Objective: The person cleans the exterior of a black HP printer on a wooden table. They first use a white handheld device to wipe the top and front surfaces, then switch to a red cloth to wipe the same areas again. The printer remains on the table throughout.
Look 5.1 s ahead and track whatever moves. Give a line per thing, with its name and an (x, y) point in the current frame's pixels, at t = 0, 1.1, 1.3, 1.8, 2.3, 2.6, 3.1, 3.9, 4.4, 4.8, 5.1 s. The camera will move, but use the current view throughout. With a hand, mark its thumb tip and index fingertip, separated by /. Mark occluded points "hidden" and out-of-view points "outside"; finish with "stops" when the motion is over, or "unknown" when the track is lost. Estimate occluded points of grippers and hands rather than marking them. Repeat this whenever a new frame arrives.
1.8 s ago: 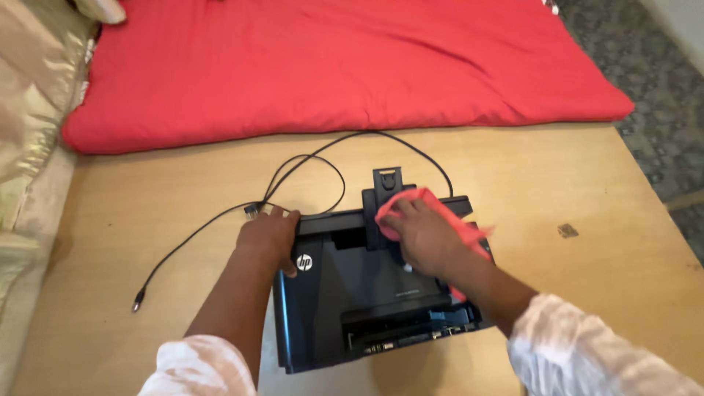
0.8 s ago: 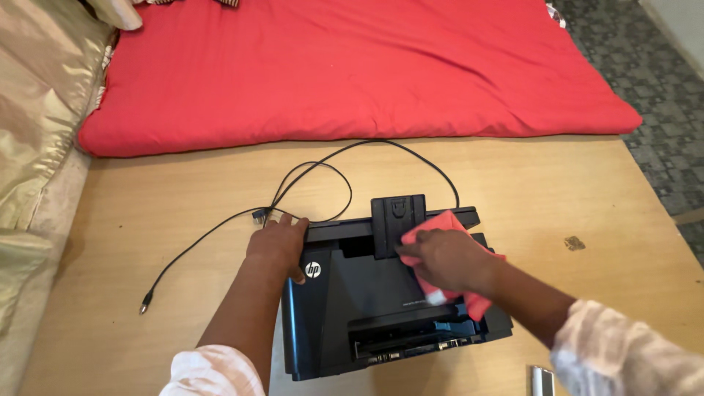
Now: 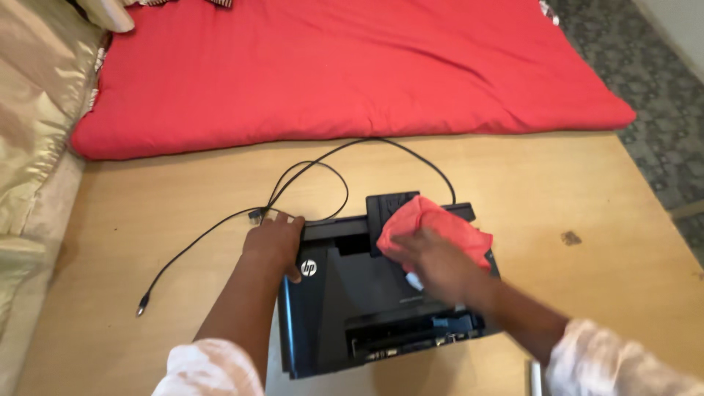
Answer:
red cleaning cloth: (438, 229) (399, 268) (383, 268) (387, 255) (397, 293) (427, 285) (487, 299) (473, 263) (483, 256) (474, 282) (466, 257)
left hand: (292, 283)/(299, 223) (269, 235)/(291, 223) (272, 236)/(293, 225) (275, 239)/(292, 226) (293, 259)/(285, 217) (315, 272)/(279, 216) (311, 299)/(282, 216) stops
right hand: (412, 272)/(385, 245) (340, 305)/(329, 250) (317, 289)/(304, 247) (334, 293)/(313, 250) (340, 338)/(321, 296) (415, 295)/(402, 251) (484, 292)/(465, 265) (487, 274)/(464, 242) (454, 271)/(425, 252) (470, 301)/(428, 278) (459, 273)/(437, 249)

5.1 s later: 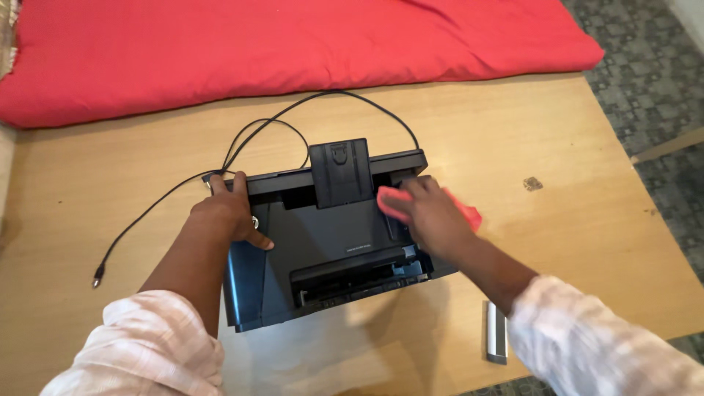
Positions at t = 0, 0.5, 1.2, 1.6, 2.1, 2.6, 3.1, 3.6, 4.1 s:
red cleaning cloth: (424, 207) (435, 225) (442, 223) (450, 226) (414, 189) (438, 231) (465, 237) (422, 221) (425, 237)
right hand: (417, 223)/(395, 201) (431, 216)/(420, 189) (440, 206)/(431, 178) (446, 216)/(439, 187) (425, 208)/(399, 185) (440, 250)/(404, 229) (470, 244)/(448, 233) (419, 227)/(405, 202) (429, 246)/(408, 221)

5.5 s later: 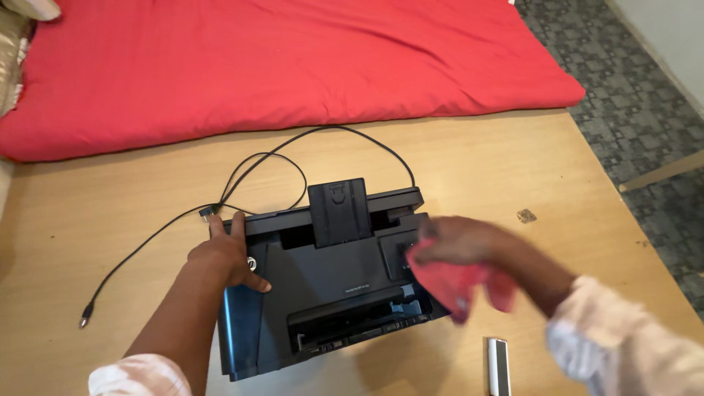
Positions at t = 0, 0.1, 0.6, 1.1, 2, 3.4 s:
red cleaning cloth: (456, 280) (473, 296) (381, 284) (421, 266) (413, 262) (387, 238)
right hand: (422, 263)/(426, 242) (427, 260)/(425, 253) (389, 297)/(377, 258) (428, 236)/(415, 231) (414, 251)/(390, 217) (395, 247)/(365, 227)

